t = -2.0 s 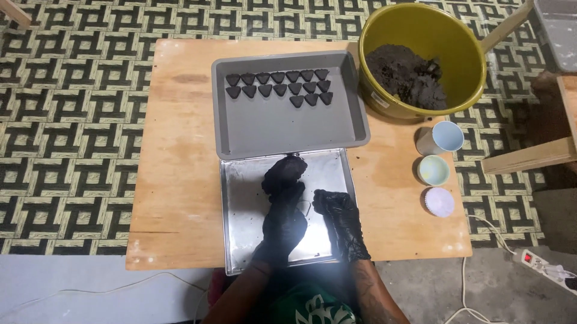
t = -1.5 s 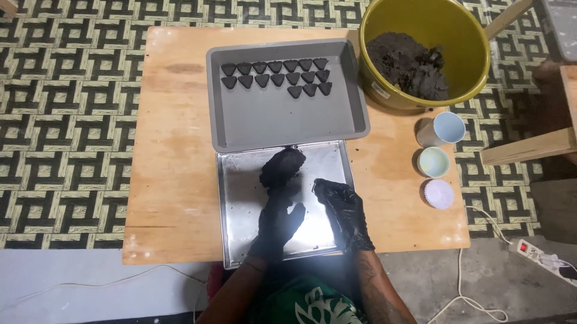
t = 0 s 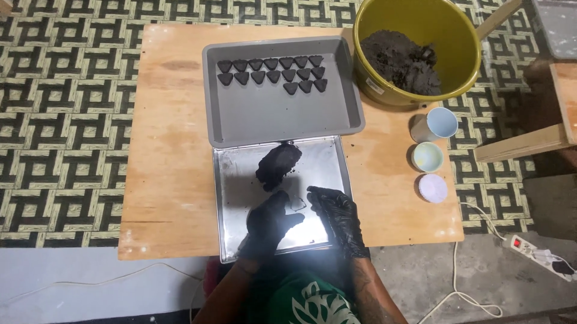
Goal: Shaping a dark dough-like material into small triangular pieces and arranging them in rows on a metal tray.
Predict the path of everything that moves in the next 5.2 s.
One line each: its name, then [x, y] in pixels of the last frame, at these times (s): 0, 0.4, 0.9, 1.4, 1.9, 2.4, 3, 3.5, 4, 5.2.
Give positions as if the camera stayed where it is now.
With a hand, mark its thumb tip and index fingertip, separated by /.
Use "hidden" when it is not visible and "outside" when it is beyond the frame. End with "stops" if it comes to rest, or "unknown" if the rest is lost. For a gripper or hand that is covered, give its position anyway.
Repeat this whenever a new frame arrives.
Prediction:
small dark dough triangle: hidden [298, 192] [295, 194] [302, 201] [302, 200] [303, 201] [304, 200] [302, 200] [304, 203] [305, 205]
left hand: [305, 216]/[291, 199] [305, 209]/[302, 192] [307, 202]/[300, 196] [308, 214]/[297, 200] [294, 197]/[300, 185] [307, 198]/[300, 188] [311, 214]/[308, 198] [310, 205]/[298, 207] [308, 198]/[302, 198] [310, 205]/[296, 207]
right hand: [309, 192]/[313, 187] [306, 193]/[308, 191] [299, 191]/[302, 193] [311, 184]/[312, 181] [309, 188]/[313, 185] [317, 191]/[318, 185] [304, 189]/[305, 185] [304, 195]/[305, 186] [310, 184]/[310, 176] [315, 192]/[316, 183]

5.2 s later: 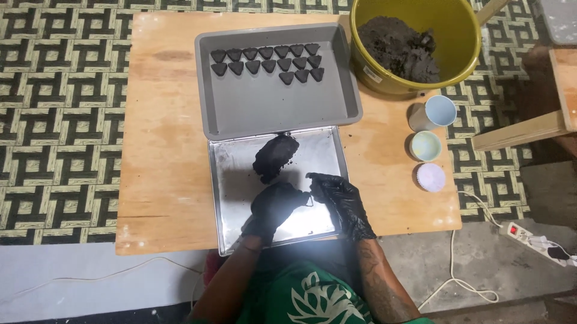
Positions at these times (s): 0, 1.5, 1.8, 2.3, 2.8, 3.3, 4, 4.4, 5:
left hand: [308, 197]/[294, 199] [311, 192]/[295, 202] [316, 191]/[297, 202] [306, 202]/[306, 199] [308, 207]/[316, 196] [305, 212]/[313, 193] [298, 204]/[293, 194] [297, 198]/[298, 189] [281, 183]/[285, 184]
right hand: [313, 184]/[314, 175] [312, 186]/[316, 183] [316, 187]/[321, 182] [320, 184]/[323, 181] [321, 184]/[322, 178] [323, 187]/[321, 178] [311, 190]/[310, 194] [315, 187]/[317, 184] [312, 194]/[312, 188]

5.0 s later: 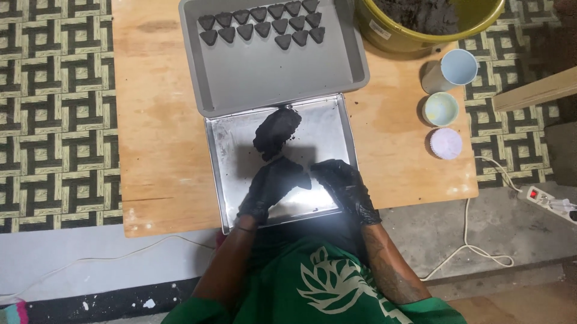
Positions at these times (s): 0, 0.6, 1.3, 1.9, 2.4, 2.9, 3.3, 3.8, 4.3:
left hand: [282, 157]/[288, 158] [291, 163]/[296, 182] [299, 177]/[296, 184] [291, 195]/[291, 185] [294, 189]/[291, 181] [289, 177]/[287, 185] stops
right hand: [315, 167]/[315, 161] [302, 171]/[304, 166] [316, 171]/[326, 163] [301, 174]/[310, 149] [292, 170]/[315, 133] [292, 177]/[312, 130] [299, 181]/[313, 131] [286, 178]/[307, 127] [294, 170]/[318, 115]

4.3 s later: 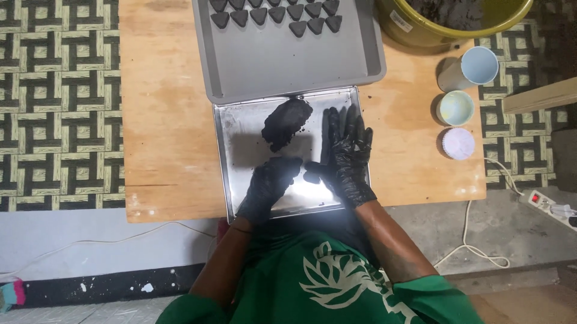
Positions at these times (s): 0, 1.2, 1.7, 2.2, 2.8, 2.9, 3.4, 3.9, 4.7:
right hand: [303, 164]/[332, 108] [296, 173]/[321, 112] [306, 169]/[334, 113] [304, 174]/[330, 114] [306, 173]/[328, 116] [310, 171]/[332, 118] [290, 168]/[321, 119] [305, 165]/[332, 114] [297, 168]/[316, 124]

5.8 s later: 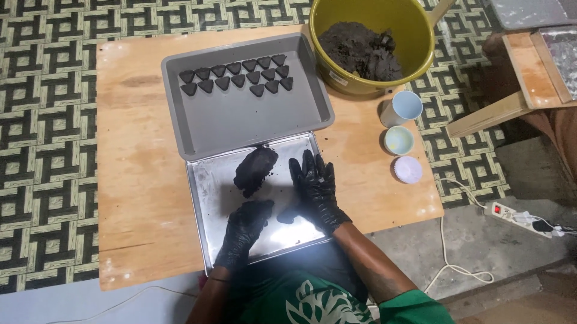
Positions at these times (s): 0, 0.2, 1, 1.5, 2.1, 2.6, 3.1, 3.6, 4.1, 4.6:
small triangular metal cutter: [286, 217] [285, 218] [280, 218] [288, 223] [283, 216] [285, 217] [286, 217] [283, 216] [281, 217] [271, 221]
left hand: [273, 219]/[275, 211] [272, 216]/[273, 210] [271, 213]/[273, 210] [271, 217]/[273, 214] [275, 212]/[274, 207] [276, 217]/[277, 209] [276, 219]/[277, 211] [285, 221]/[278, 211] [289, 226]/[283, 211] [278, 224]/[274, 212]
right hand: [283, 213]/[290, 159] [282, 214]/[293, 158] [265, 207]/[281, 166] [284, 214]/[295, 173] [273, 209]/[290, 167] [283, 206]/[301, 170] [293, 227]/[302, 177] [289, 226]/[288, 203] [280, 218]/[291, 194] [271, 215]/[301, 168]

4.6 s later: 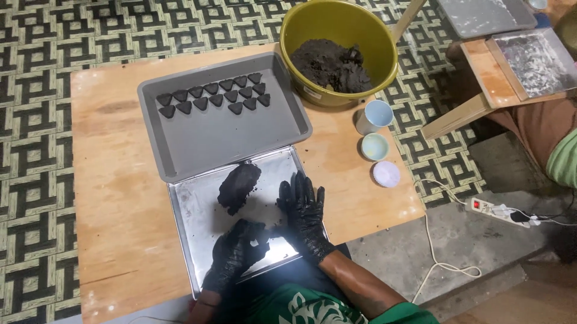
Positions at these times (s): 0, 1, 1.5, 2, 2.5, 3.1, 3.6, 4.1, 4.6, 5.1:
small dark dough triangle: [271, 234] [260, 237] [263, 237] [258, 235] [260, 230] [263, 227] [270, 228] stops
left hand: [265, 239]/[260, 227] [252, 237]/[251, 229] [256, 229]/[251, 226] [253, 237]/[258, 235] [264, 238]/[264, 237] [280, 237]/[265, 219] [273, 236]/[263, 231] [276, 235]/[265, 226] [279, 236]/[267, 229] [274, 232]/[265, 226]
right hand: [258, 230]/[284, 181] [275, 223]/[281, 207] [272, 239]/[275, 220] [266, 229]/[264, 214] [261, 226]/[272, 207] [264, 221]/[270, 203] [274, 231]/[284, 214] [275, 228]/[286, 222] [273, 227]/[280, 221] [278, 225]/[286, 215]

